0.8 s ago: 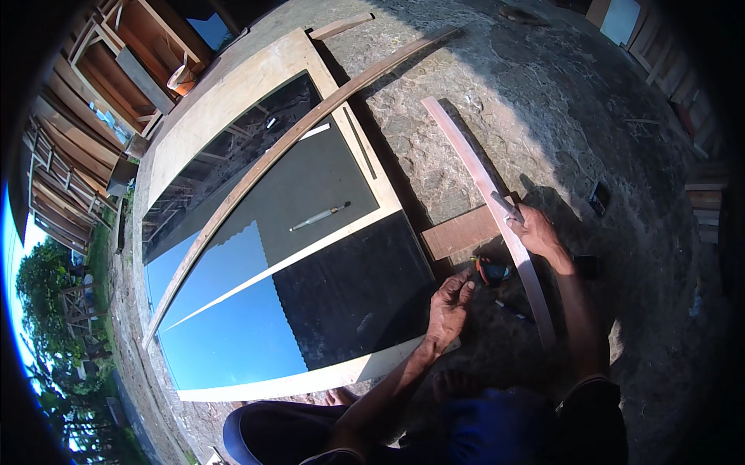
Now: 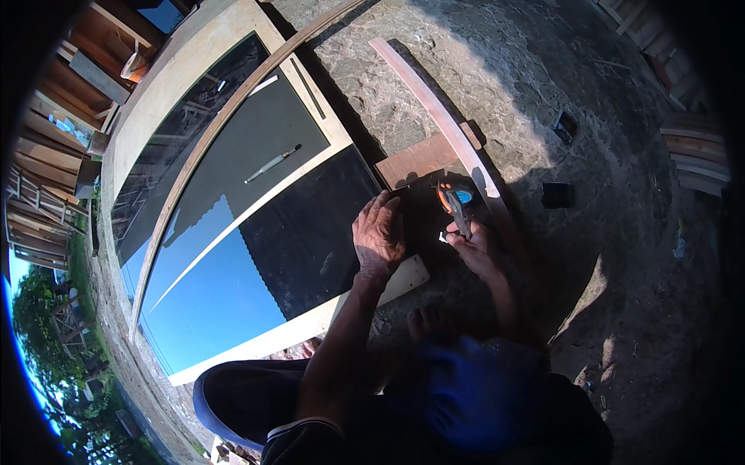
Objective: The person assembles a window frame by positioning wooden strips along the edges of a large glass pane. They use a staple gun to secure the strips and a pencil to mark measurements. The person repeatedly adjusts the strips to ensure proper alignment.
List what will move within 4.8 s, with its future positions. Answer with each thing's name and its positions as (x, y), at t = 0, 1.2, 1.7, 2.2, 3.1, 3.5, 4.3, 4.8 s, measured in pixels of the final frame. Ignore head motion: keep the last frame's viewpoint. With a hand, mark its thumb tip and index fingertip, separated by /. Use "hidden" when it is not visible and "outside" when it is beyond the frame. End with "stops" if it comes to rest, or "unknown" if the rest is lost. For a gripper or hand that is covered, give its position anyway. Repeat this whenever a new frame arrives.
metal pliers: (459, 214) (438, 233) (452, 235) (462, 253) (455, 249) (455, 250) stops
large dark glass pane: (265, 258) (278, 254) (278, 253) (278, 255) (278, 257) stops
left hand: (396, 217)/(393, 202) (410, 254)/(416, 238) (422, 258)/(432, 249) (422, 254)/(432, 244) (422, 253)/(428, 244) (424, 253)/(428, 241) (409, 282)/(414, 278) (405, 277)/(411, 277)
right hand: (449, 239)/(451, 231) (431, 258)/(431, 245) (449, 261)/(444, 239) (483, 265)/(472, 253) (487, 253)/(462, 245) (478, 253)/(462, 246) stops

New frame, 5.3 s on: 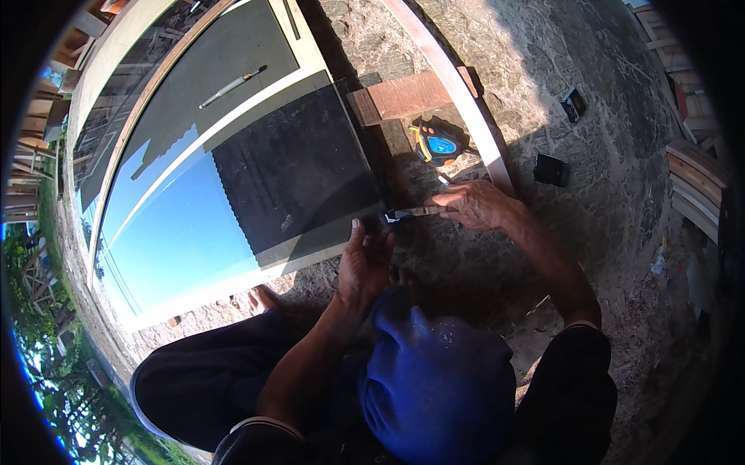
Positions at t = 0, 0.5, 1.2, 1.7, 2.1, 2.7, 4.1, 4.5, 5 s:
metal pliers: (421, 212) (421, 212) (434, 194) (483, 156) (357, 55) (317, 33) (453, 191) hidden hidden
large dark glass pane: (237, 192) (239, 193) (234, 190) (226, 189) (213, 202) (201, 216) (201, 216) (201, 216) (194, 208)
narrow glass offcut: hidden hidden (388, 126) (471, 67) (305, 8) (269, 10) stops
left hand: (352, 220)/(368, 222) (352, 222)/(369, 219) (352, 221)/(369, 216) (351, 214)/(372, 219) (359, 214)/(381, 216) (366, 219)/(391, 221) (289, 141)/(292, 137) (202, 209)/(193, 194) (203, 251)/(181, 244)
right hand: (447, 217)/(434, 202) (446, 216)/(433, 201) (457, 200)/(442, 185) (502, 170)/(494, 152) (384, 64)/(384, 58) (347, 31)/(346, 31) (444, 257)/(458, 225) (444, 239)/(458, 212) (379, 155)/(388, 131)

